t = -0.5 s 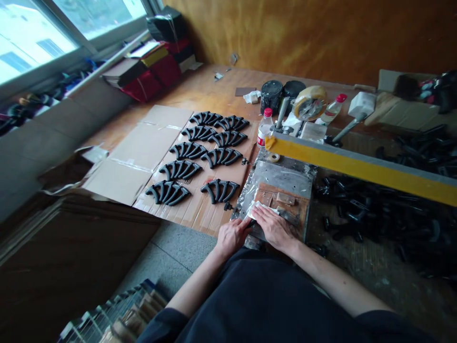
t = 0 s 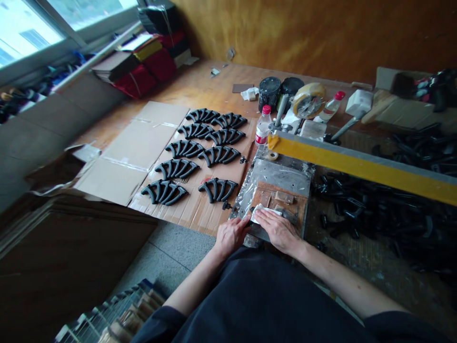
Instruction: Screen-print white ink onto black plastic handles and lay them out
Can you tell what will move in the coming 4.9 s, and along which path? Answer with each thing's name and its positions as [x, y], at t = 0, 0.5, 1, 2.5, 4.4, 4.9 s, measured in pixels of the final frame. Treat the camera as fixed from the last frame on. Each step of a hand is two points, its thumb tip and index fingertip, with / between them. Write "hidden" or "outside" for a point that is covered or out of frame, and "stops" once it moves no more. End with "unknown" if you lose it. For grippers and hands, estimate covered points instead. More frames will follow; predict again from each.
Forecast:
aluminium screen-printing frame: [343, 162] [343, 162] [343, 162] [343, 162] [291, 213] [347, 183]
white wiping cloth: [258, 213] [269, 219] [256, 211] hidden hidden hidden
black plastic handle: [248, 221] [251, 217] [251, 221] [262, 218] hidden [280, 211]
left hand: [249, 228]/[250, 218] [249, 228]/[250, 216] [250, 228]/[251, 216] [250, 227]/[251, 216] [258, 206]/[255, 195] [261, 156]/[275, 156]
right hand: [263, 223]/[250, 214] [272, 213]/[260, 211] [252, 208]/[253, 205] [338, 214]/[338, 208] [321, 174]/[323, 160] [269, 221]/[268, 200]

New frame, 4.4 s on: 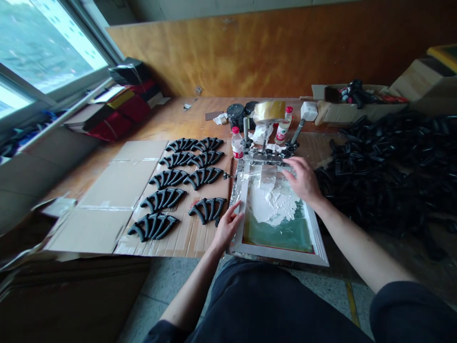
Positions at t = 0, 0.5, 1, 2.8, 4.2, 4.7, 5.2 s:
aluminium screen-printing frame: [275, 212] [301, 173] [284, 209] [310, 159] [301, 157] stops
black plastic handle: hidden [263, 211] hidden [267, 205] [185, 217] [185, 212] [181, 211]
left hand: [244, 212]/[241, 203] [231, 168]/[243, 166] [237, 199]/[243, 197] [227, 161]/[242, 162] [216, 221]/[210, 212] [217, 216]/[210, 208] [211, 216]/[209, 208]
right hand: [287, 172]/[285, 161] [259, 225]/[254, 206] [316, 179]/[315, 167] unknown

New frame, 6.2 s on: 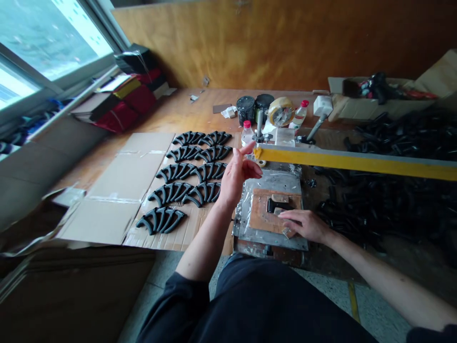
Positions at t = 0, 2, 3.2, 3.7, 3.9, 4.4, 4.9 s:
aluminium screen-printing frame: [336, 160] [327, 167] [321, 155] [328, 153] [321, 172] [284, 208] [284, 209]
clear block squeegee: [284, 137] [284, 137] [284, 137] [284, 137] [284, 137] [281, 177] [293, 212]
black plastic handle: [278, 206] [292, 210] hidden hidden hidden [223, 223] [223, 223]
black plastic handle: hidden hidden [317, 215] [278, 206] [277, 206] hidden hidden
left hand: [237, 150]/[253, 146] [247, 158]/[260, 158] unknown
right hand: [284, 222]/[277, 218] [320, 176]/[319, 179] [319, 218]/[309, 212] [286, 204]/[278, 201] [285, 210]/[278, 204] [284, 180]/[285, 165] [289, 212]/[286, 217]

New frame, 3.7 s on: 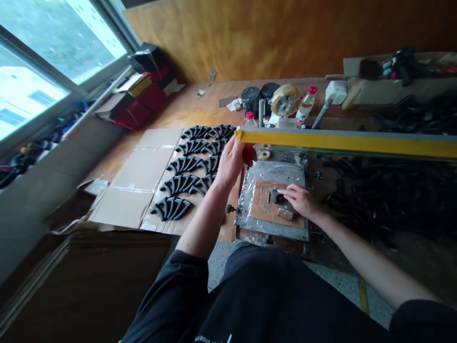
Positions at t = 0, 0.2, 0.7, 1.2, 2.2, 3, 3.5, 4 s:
aluminium screen-printing frame: [336, 142] [328, 162] [288, 201] [288, 201] [346, 139] [342, 147] [342, 147] [295, 199]
clear block squeegee: [287, 124] [287, 124] [283, 164] [291, 199] [290, 125] stops
black plastic handle: [280, 196] [279, 197] hidden hidden [283, 197] hidden hidden [220, 207]
black plastic handle: hidden hidden hidden hidden hidden [336, 194] [281, 196] hidden
left hand: [239, 131]/[255, 146] [247, 142]/[261, 155] [256, 199]/[253, 189] [256, 199]/[254, 191] [244, 145]/[257, 145] unknown
right hand: [287, 195]/[280, 192] [287, 201]/[279, 195] [285, 170]/[287, 155] [290, 202]/[286, 207] [301, 185]/[306, 186] [330, 205]/[336, 206] [280, 198]/[275, 197] [328, 179]/[325, 176]

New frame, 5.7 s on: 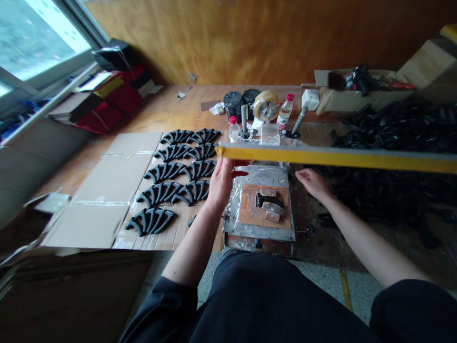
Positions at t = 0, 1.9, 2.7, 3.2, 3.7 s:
aluminium screen-printing frame: [314, 155] [281, 201] [273, 202] [276, 202] [315, 147]
clear block squeegee: [269, 134] [269, 134] [276, 203] [267, 176] [269, 130]
left hand: [225, 150]/[241, 150] [237, 192]/[242, 188] [242, 205]/[239, 197] [242, 203]/[239, 193] [226, 152]/[239, 152]

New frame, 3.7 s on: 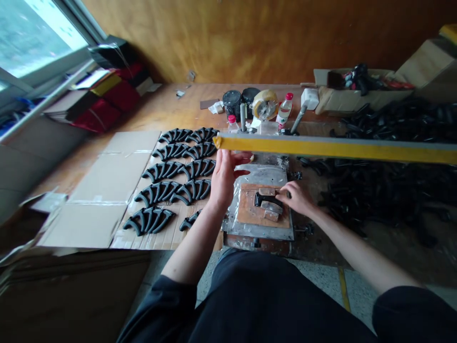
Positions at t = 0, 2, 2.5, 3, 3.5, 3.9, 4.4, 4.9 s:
aluminium screen-printing frame: [314, 147] [275, 203] [294, 191] [283, 201] [272, 201] [272, 201] [274, 203] [313, 155]
clear block squeegee: [268, 129] [268, 129] [268, 129] [268, 129] [262, 186] [270, 199] [264, 171] [268, 129]
black plastic handle: [268, 199] [182, 229] stops
left hand: [224, 151]/[238, 151] [238, 197]/[240, 192] [231, 172]/[240, 174] [235, 187]/[241, 190] [240, 202]/[238, 194] [240, 202]/[238, 195] [239, 197]/[238, 190] [233, 160]/[241, 159]
right hand: [281, 193]/[285, 192] [309, 171]/[305, 169] unknown

